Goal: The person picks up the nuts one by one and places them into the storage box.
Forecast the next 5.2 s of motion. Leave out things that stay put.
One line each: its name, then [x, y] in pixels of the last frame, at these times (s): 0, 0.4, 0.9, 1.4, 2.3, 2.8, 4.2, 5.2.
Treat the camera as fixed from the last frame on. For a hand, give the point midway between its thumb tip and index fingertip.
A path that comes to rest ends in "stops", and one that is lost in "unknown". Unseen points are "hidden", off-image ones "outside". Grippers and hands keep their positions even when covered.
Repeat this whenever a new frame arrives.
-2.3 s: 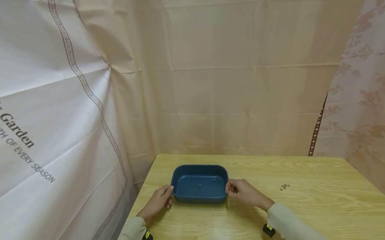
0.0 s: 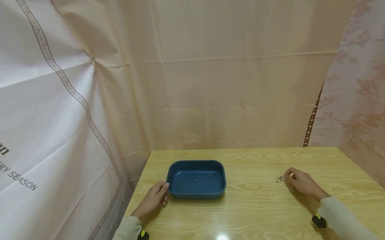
small metal nut: [284, 178] [284, 178] [282, 178] [283, 180] [284, 182] [286, 183] [281, 182] [275, 181]
right hand: [284, 176] [284, 178] [282, 178] [284, 180] [285, 182] [286, 182] [281, 182] [274, 180]

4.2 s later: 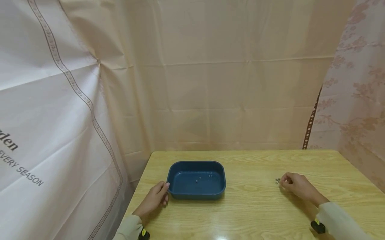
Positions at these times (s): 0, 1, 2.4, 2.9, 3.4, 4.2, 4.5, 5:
small metal nut: [280, 183] [274, 181] [259, 181] [254, 181] [250, 182] [242, 182] [239, 182] [235, 184]
right hand: [280, 183] [273, 181] [259, 181] [254, 181] [250, 182] [243, 181] [240, 183] [235, 185]

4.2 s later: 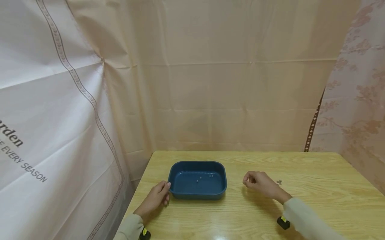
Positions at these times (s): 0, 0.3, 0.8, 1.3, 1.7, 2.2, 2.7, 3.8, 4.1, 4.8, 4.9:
small metal nut: [244, 183] [241, 183] [236, 185] [231, 185] [229, 185] [226, 186] [224, 186] [200, 181] stops
right hand: [244, 182] [241, 183] [236, 185] [232, 186] [229, 186] [227, 187] [224, 187] [236, 182] [243, 181] [260, 180] [263, 180]

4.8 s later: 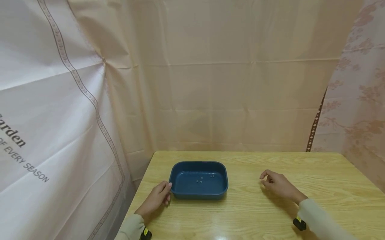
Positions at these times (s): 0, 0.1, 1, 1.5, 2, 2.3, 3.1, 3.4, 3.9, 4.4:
right hand: [261, 180] [265, 180] [280, 184] [279, 185] [279, 185] [279, 184] [278, 185] [278, 184] [277, 183] [273, 182]

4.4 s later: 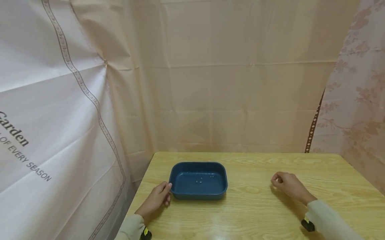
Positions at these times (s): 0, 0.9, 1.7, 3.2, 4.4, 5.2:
small metal nut: [272, 182] [263, 180] [255, 179] [243, 180] [234, 180] [229, 181]
right hand: [272, 182] [263, 179] [255, 179] [244, 180] [235, 180] [229, 182]

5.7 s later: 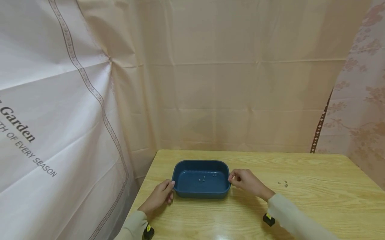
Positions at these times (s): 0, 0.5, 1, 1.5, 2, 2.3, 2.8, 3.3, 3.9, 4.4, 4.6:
small metal nut: [229, 180] [226, 182] [226, 182] [215, 188] stops
right hand: [229, 181] [227, 183] [226, 183] [226, 183] [231, 181] [237, 180] [248, 180] [257, 182] [272, 186] [278, 192] [279, 193]

